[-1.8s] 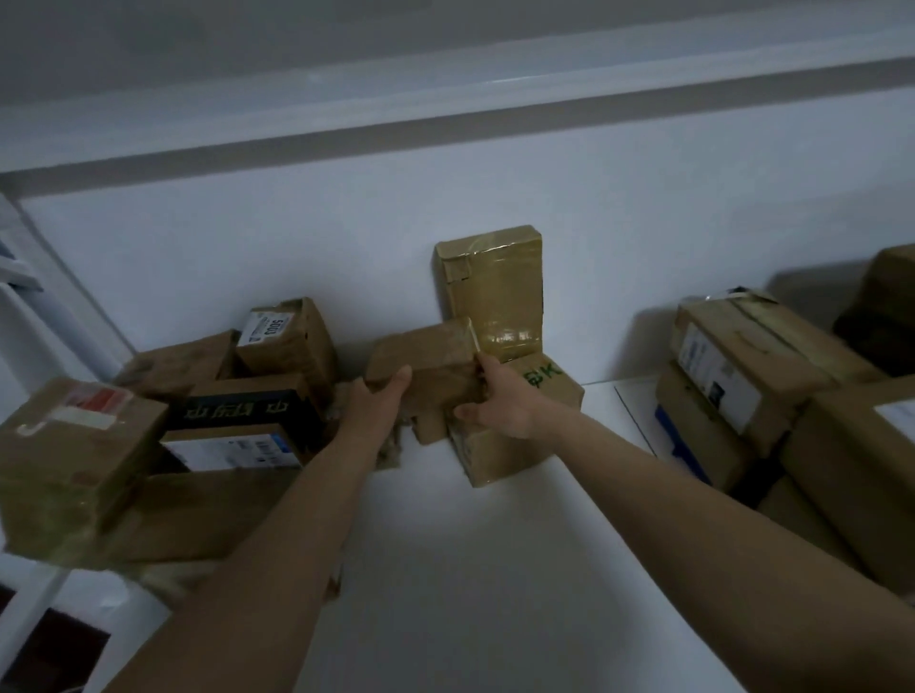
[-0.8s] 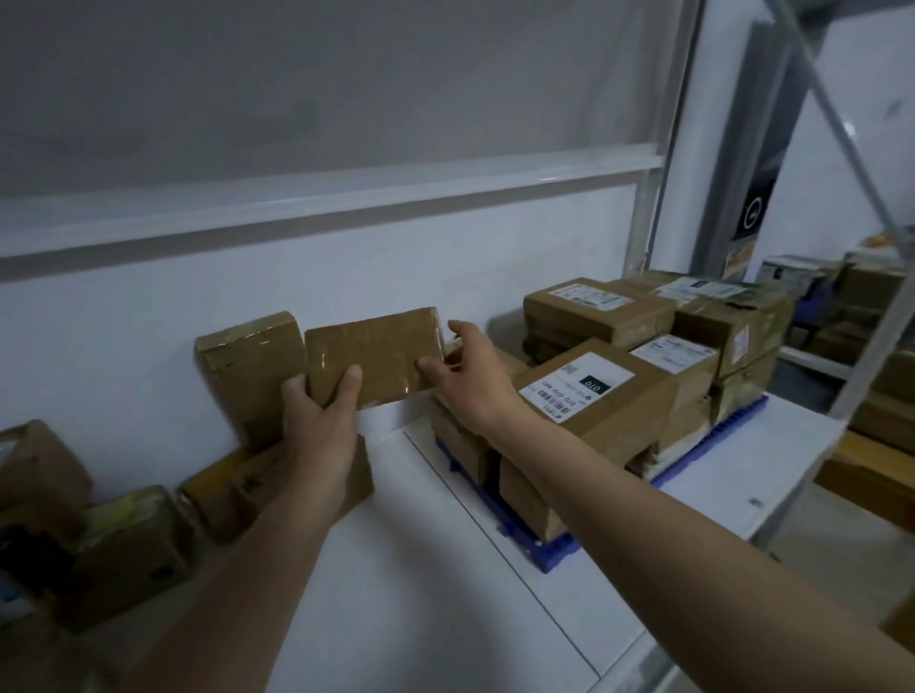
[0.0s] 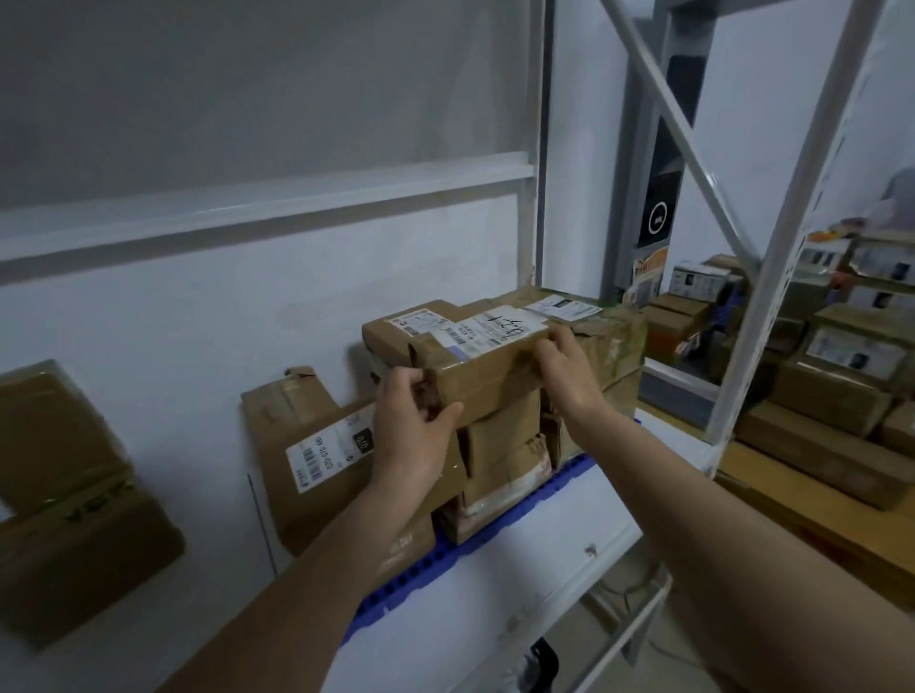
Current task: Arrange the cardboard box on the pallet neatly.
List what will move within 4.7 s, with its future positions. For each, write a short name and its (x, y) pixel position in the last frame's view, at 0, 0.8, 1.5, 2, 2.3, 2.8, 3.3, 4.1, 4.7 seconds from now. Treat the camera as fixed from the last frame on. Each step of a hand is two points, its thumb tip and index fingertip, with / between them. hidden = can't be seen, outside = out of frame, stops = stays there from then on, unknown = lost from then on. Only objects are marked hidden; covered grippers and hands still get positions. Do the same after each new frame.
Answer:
left hand: (458, 403)/(432, 375) (482, 384)/(432, 337) (376, 392)/(371, 394) (91, 586)/(83, 615) outside outside outside outside outside
right hand: (534, 343)/(530, 338) (520, 322)/(523, 335) (379, 381)/(372, 370) (110, 601)/(92, 580) outside outside outside outside outside

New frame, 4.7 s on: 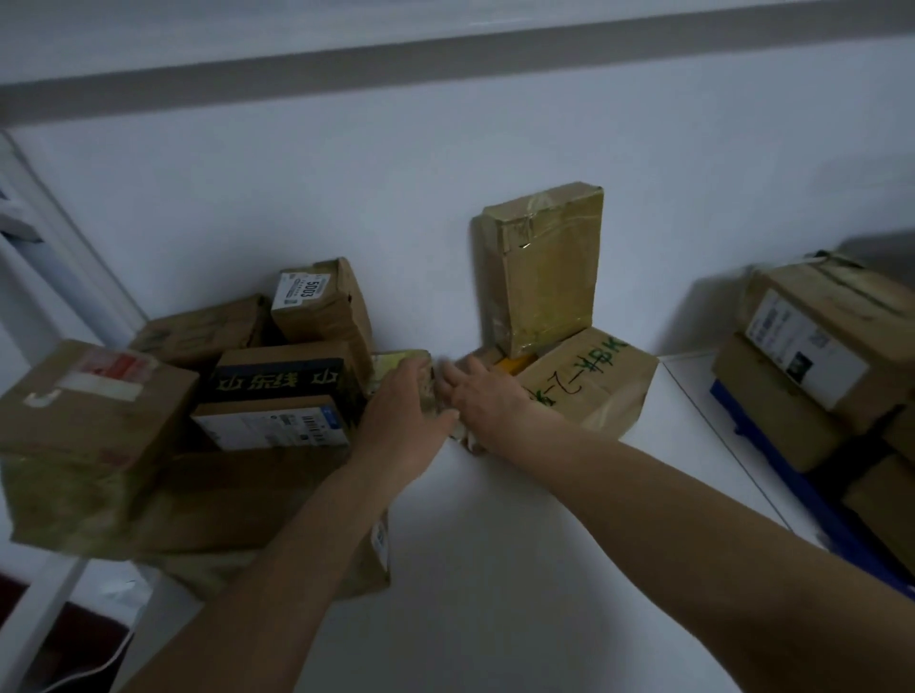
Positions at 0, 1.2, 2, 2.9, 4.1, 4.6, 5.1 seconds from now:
flat box with yellow-edged label: (543, 269) (503, 342) (521, 483) outside outside outside outside
left hand: (456, 406)/(430, 350) (477, 416)/(442, 356) (471, 483)/(451, 465) outside outside outside outside
right hand: (463, 427)/(434, 370) (584, 249)/(534, 316) (614, 527)/(575, 452) outside outside outside outside

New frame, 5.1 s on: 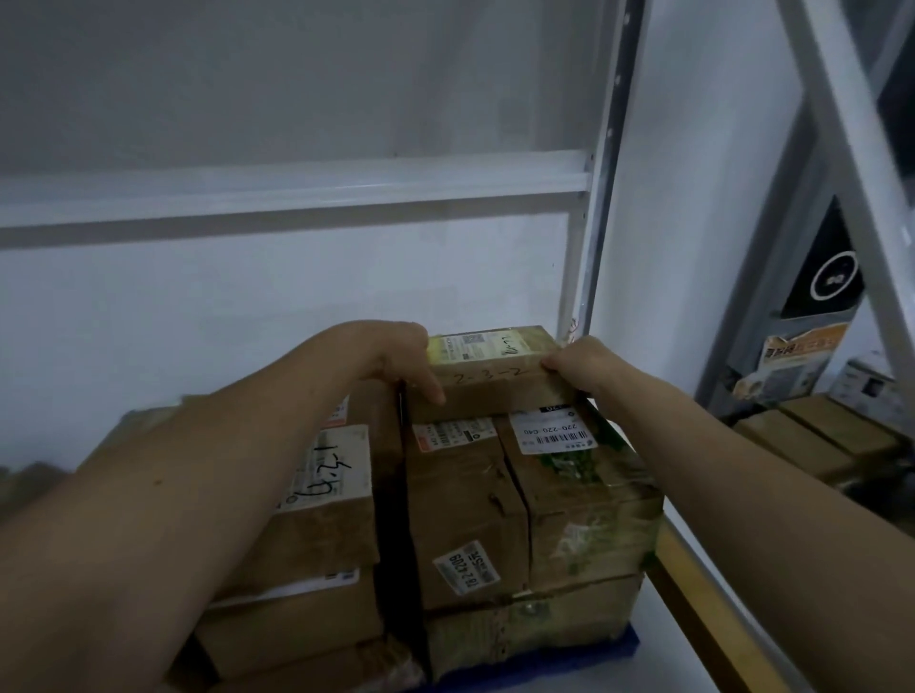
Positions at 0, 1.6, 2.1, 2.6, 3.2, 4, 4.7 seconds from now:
flat box with yellow-edged label: (489, 370) hidden hidden hidden hidden hidden (585, 339)
left hand: (445, 401)/(432, 369) outside outside outside outside outside outside
right hand: (544, 359)/(552, 366) outside outside outside outside outside outside

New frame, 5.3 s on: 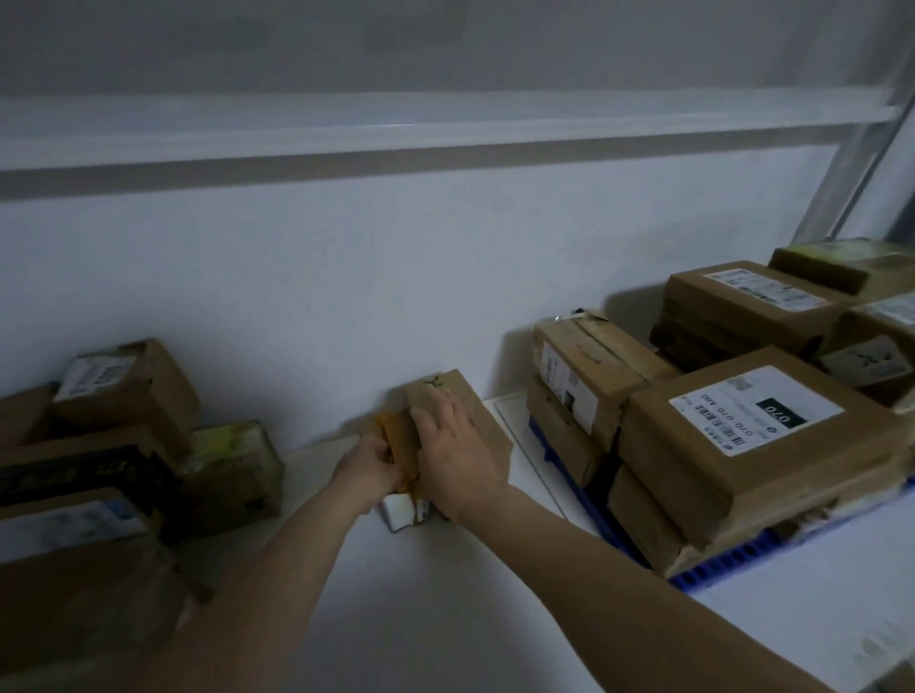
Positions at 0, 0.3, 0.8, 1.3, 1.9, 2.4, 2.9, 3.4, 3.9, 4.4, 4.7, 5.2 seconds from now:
narrow box with orange tape: (397, 457) (373, 458) (393, 346) (647, 259) (658, 326) (645, 352) (644, 354) (657, 350) stops
left hand: (410, 463)/(404, 471) (384, 470)/(364, 457) (392, 389)/(397, 366) (663, 255)/(652, 261) (682, 312)/(646, 319) (647, 338)/(625, 347) (631, 340)/(591, 320) (635, 343)/(596, 321) (572, 367)/(539, 352) (356, 568)/(319, 524) (222, 681)/(194, 625) outside
right hand: (426, 456)/(414, 406) (379, 489)/(387, 448) (416, 393)/(417, 348) (707, 259)/(696, 234) (718, 318)/(676, 292) (653, 330)/(645, 313) (671, 351)/(619, 314) (674, 354)/(628, 318) (608, 348)/(561, 296) (350, 573)/(319, 494) outside/(194, 587) outside/(21, 656)

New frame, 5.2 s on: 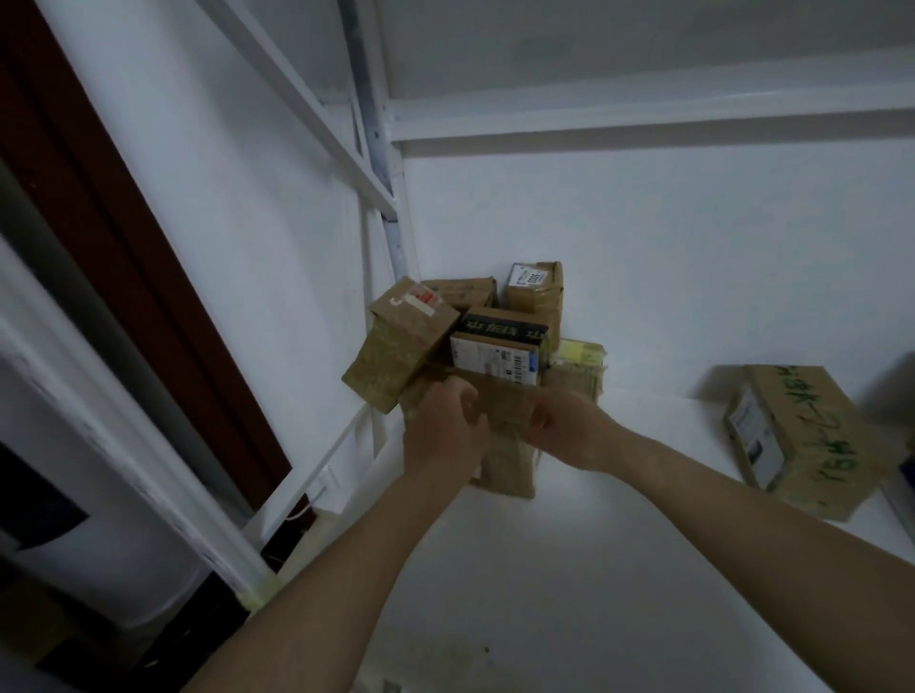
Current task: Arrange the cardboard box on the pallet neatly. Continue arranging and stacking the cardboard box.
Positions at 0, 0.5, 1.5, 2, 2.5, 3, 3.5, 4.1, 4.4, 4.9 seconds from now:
taped box with torn label and red sticker: (399, 342) (400, 342) (424, 297) (652, 282) outside outside outside outside outside outside
left hand: (480, 406)/(475, 389) (373, 366)/(331, 359) (369, 340)/(343, 320) (578, 284)/(590, 290) outside outside outside outside outside (788, 521)/(717, 469)
right hand: (513, 426)/(506, 411) (386, 350)/(421, 288) (456, 286)/(474, 267) (784, 271)/(780, 280) outside outside outside outside outside (819, 518)/(769, 450)

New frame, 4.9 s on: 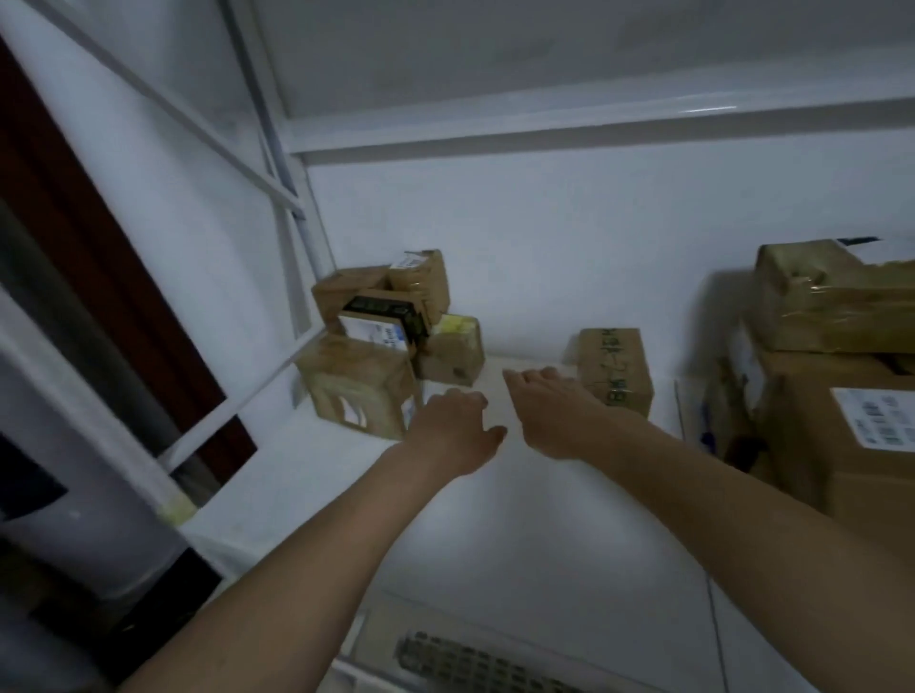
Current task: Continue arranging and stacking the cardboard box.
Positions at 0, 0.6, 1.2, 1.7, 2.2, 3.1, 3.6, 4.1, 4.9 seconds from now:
wide taped box with white 104 label: (359, 384) (359, 384) (370, 391) (374, 400) (377, 452) (491, 421) (678, 369) (903, 360) (895, 369)
left hand: (506, 420)/(482, 392) (320, 475)/(313, 439) (299, 345)/(279, 351) (300, 360)/(303, 372) (286, 445)/(299, 443) (368, 387)/(387, 377) (562, 388)/(580, 317) (821, 277)/(802, 260) (828, 264)/(827, 282)
right hand: (521, 415)/(507, 374) (350, 475)/(365, 425) (365, 357)/(377, 366) (366, 379)/(382, 375) (362, 443)/(386, 429) (470, 430)/(523, 412) (834, 430)/(860, 377) outside outside

